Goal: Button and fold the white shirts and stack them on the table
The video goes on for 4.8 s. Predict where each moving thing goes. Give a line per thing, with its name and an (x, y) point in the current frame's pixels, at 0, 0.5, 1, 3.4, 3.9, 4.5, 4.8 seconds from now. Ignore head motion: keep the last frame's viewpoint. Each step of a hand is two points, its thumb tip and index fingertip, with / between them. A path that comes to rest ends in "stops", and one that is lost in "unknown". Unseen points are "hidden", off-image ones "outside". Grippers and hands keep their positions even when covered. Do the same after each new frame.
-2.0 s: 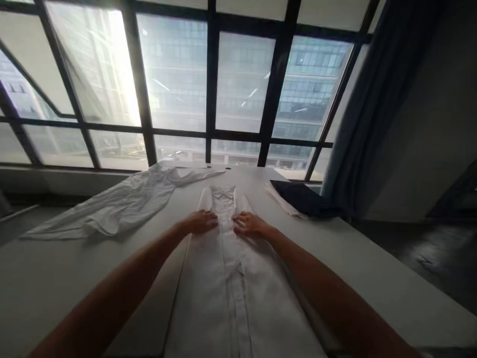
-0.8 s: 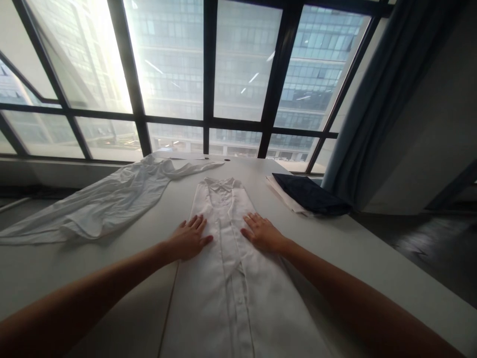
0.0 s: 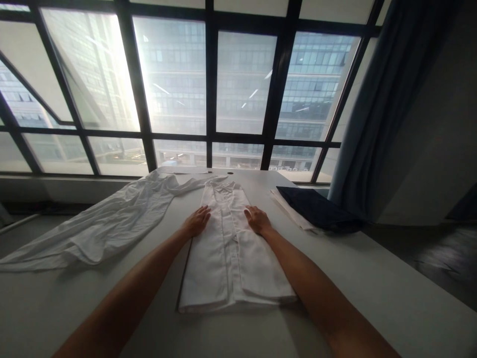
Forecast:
white button-up shirt: (230, 229) (227, 228) (225, 229) (223, 220) stops
left hand: (209, 215)/(210, 211) (195, 247)/(204, 240) (201, 252)/(205, 243) (202, 199)/(200, 199) (197, 206)/(188, 199) (194, 235)/(188, 227) (190, 241)/(183, 234)
right hand: (247, 212)/(246, 207) (265, 246)/(254, 233) (256, 244)/(252, 242) unknown

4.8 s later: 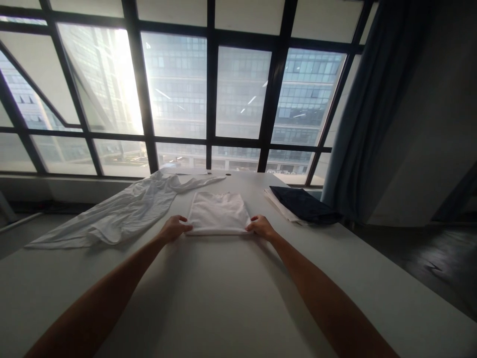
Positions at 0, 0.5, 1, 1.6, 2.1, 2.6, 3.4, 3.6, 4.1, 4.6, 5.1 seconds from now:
white button-up shirt: (218, 213) (218, 215) (219, 213) (219, 213) (223, 231) (224, 223) (226, 219) (228, 221) (230, 218) (231, 224) (230, 228)
left hand: (193, 228)/(187, 222) (192, 231)/(186, 227) (218, 228)/(220, 218) (196, 227)/(197, 219) (219, 237)/(212, 226) (229, 260)/(223, 242) (226, 242)/(226, 241) (230, 256)/(234, 242) (225, 257)/(236, 243) (229, 240)/(228, 247) (225, 250)/(227, 234)
right hand: (246, 229)/(250, 221) (246, 232)/(250, 222) (223, 229)/(218, 219) (235, 226)/(238, 217) (236, 221)/(239, 228) (258, 225)/(267, 225) (258, 211)/(260, 210) (268, 220)/(269, 213) (273, 210)/(270, 204) (265, 216)/(262, 210) (256, 220)/(261, 215)

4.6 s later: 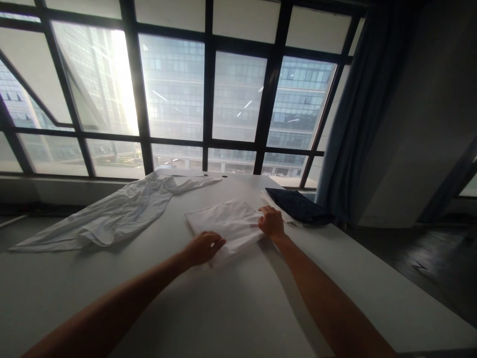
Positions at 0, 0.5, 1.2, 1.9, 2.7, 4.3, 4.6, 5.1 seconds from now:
white button-up shirt: (227, 225) (227, 228) (227, 237) (225, 242) (222, 235) (212, 224) (212, 225) (233, 212)
left hand: (226, 240)/(225, 248) (222, 251)/(224, 235) (208, 234)/(205, 223) unknown
right hand: (261, 217)/(258, 211) (252, 222)/(257, 216) (240, 230)/(243, 222) (231, 211)/(236, 208) (234, 210)/(237, 204) (231, 217)/(236, 216) (233, 217)/(236, 223) unknown

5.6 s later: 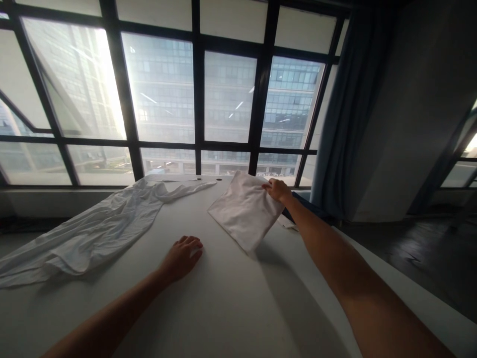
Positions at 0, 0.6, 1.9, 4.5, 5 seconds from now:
white button-up shirt: (245, 209) (288, 207) (276, 200) stops
white button-up shirt: (104, 227) (104, 227) (99, 243) (210, 261) (209, 257)
left hand: (199, 251)/(202, 249) (199, 250)/(202, 248) (166, 242)/(169, 244) (164, 207)/(160, 207) (111, 224)/(110, 222)
right hand: (262, 184)/(267, 186) (291, 205)/(296, 206) (240, 239)/(241, 236) unknown

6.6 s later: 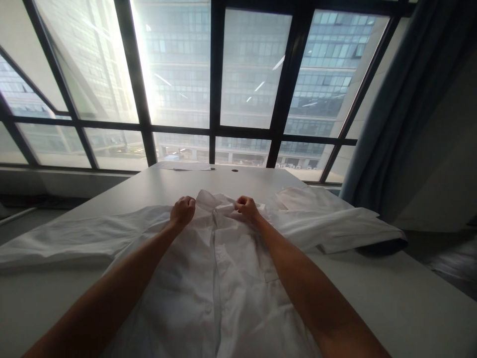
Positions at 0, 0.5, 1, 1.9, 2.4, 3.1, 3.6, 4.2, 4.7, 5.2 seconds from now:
white button-up shirt: (217, 268) (215, 279) stops
left hand: (193, 200)/(196, 204) (200, 192)/(199, 202) (204, 192)/(197, 199) (197, 203)/(197, 196) (202, 198)/(200, 200) (200, 199)/(198, 190) (202, 202)/(201, 191) (202, 201)/(202, 200) (196, 197)/(197, 201) (199, 212)/(201, 199)
right hand: (234, 206)/(236, 207) (234, 215)/(234, 213) (232, 219)/(232, 218) (239, 201)/(241, 202) (242, 209)/(239, 206) (241, 205)/(239, 201) (237, 198)/(240, 204) (235, 197)/(240, 205) (234, 201)/(233, 204) (236, 194)/(235, 197)

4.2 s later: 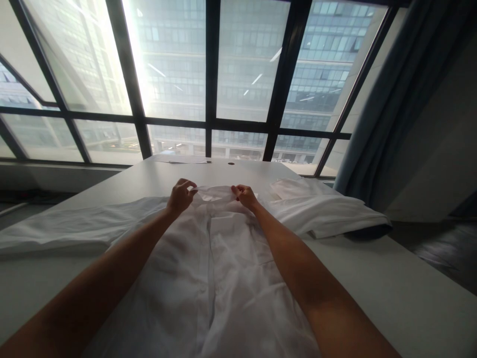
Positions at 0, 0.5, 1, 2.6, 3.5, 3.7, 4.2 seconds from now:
white button-up shirt: (210, 266) (210, 265) (211, 264) (214, 267) (213, 255) stops
left hand: (198, 190)/(197, 189) (192, 187)/(193, 191) (195, 200)/(197, 188) (147, 204)/(144, 196) (195, 185)/(196, 183) (198, 188)/(198, 188) (194, 187)/(195, 188)
right hand: (231, 186)/(236, 195) (229, 190)/(229, 193) (232, 184)/(231, 187) (259, 202)/(266, 193) (208, 198)/(207, 197) (207, 199)/(206, 198) (227, 190)/(226, 188)

